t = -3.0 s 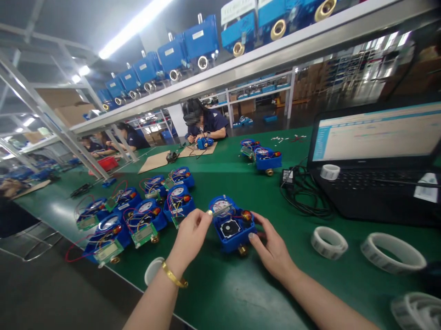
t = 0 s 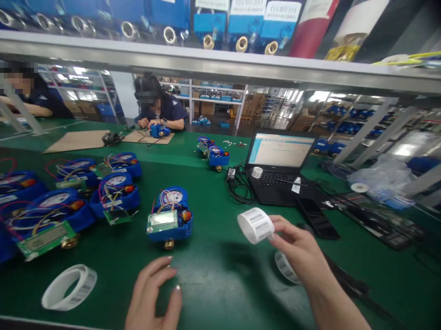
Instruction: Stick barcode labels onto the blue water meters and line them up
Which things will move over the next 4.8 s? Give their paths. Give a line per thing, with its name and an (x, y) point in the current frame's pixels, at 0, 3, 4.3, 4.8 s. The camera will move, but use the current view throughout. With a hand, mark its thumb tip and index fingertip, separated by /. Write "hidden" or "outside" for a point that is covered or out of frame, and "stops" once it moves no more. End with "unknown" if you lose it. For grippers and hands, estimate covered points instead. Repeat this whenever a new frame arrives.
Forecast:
roll of barcode labels: (256, 225) (239, 235) hidden (280, 226)
left hand: (172, 287)/(173, 273) (194, 289)/(195, 275) (162, 245)/(157, 219) (155, 228)/(148, 217)
right hand: (269, 233)/(267, 236) (253, 243)/(263, 216) unknown

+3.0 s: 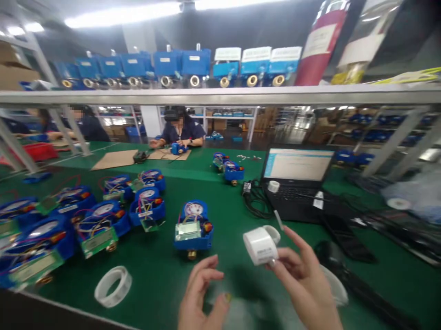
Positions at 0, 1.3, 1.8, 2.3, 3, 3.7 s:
roll of barcode labels: (260, 246) hidden (303, 242) stops
left hand: (222, 291)/(221, 282) (190, 251)/(185, 227) (186, 234)/(179, 225) stops

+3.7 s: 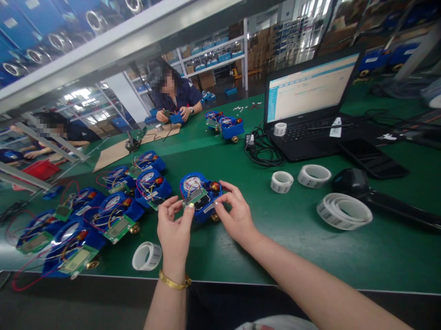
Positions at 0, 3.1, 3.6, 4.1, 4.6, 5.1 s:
blue water meter with circuit board: (201, 198) (171, 160) stops
blue water meter with circuit board: (232, 128) (221, 182) (221, 211) (200, 221) (212, 218) (213, 218)
left hand: (191, 204)/(177, 199) (197, 251)/(186, 230) (195, 237)/(176, 216) (191, 230)/(152, 207) (192, 182)/(173, 177) (191, 177)/(172, 175)
right hand: (218, 203)/(217, 206) (226, 168)/(227, 178) (228, 185)/(229, 199) (209, 224)/(200, 217) (207, 189)/(210, 188) (209, 194)/(216, 201)

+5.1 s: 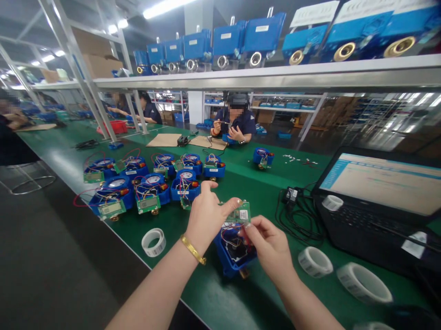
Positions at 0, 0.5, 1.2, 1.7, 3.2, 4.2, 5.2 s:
blue water meter with circuit board: (236, 247) (226, 234) (231, 237) (222, 214) stops
roll of barcode labels: (154, 242) (154, 242) (153, 244) (148, 258) (173, 266) (170, 270) (169, 270)
left hand: (234, 198)/(217, 186) (208, 222)/(197, 204) (145, 256)/(152, 254) (140, 269)/(147, 267) (153, 275)/(162, 272) (158, 279)/(166, 265) (156, 273)/(167, 262)
right hand: (244, 223)/(244, 233) (236, 240)/(233, 240) (239, 261)/(239, 246) (225, 233)/(223, 221) (178, 284)/(182, 292) (181, 283)/(181, 296) (186, 276)/(184, 289)

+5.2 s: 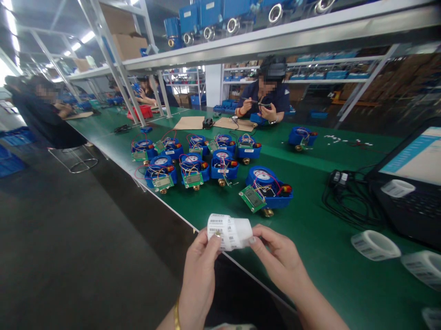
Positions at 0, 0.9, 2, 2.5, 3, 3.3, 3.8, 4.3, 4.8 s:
roll of barcode labels: (229, 232) (230, 241) (232, 237) (231, 241) (232, 241) (210, 219) (210, 216) stops
left hand: (220, 232)/(224, 226) (224, 232)/(231, 235) (231, 233)/(235, 233) (235, 238)/(238, 239) (230, 236)/(233, 231) (209, 217)/(209, 214) (208, 214)/(209, 210) stops
right hand: (249, 237)/(246, 248) (246, 239)/(241, 244) (254, 238)/(247, 236) (255, 244)/(247, 244) unknown

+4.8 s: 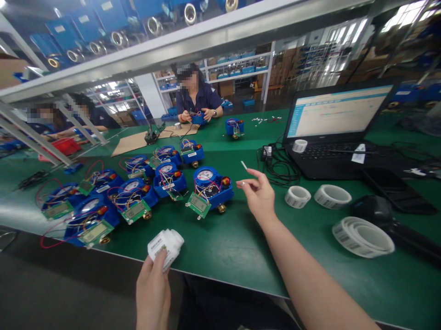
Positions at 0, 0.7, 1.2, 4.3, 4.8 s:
blue water meter with circuit board: (212, 189) (212, 188) (211, 188) (201, 180) (201, 180)
blue water meter with circuit board: (234, 128) (234, 128) (234, 128) (231, 137) (231, 143)
right hand: (241, 184)/(244, 171) (226, 197)/(224, 198) (227, 195)/(224, 196) (237, 144)/(239, 143) (235, 136)/(237, 140)

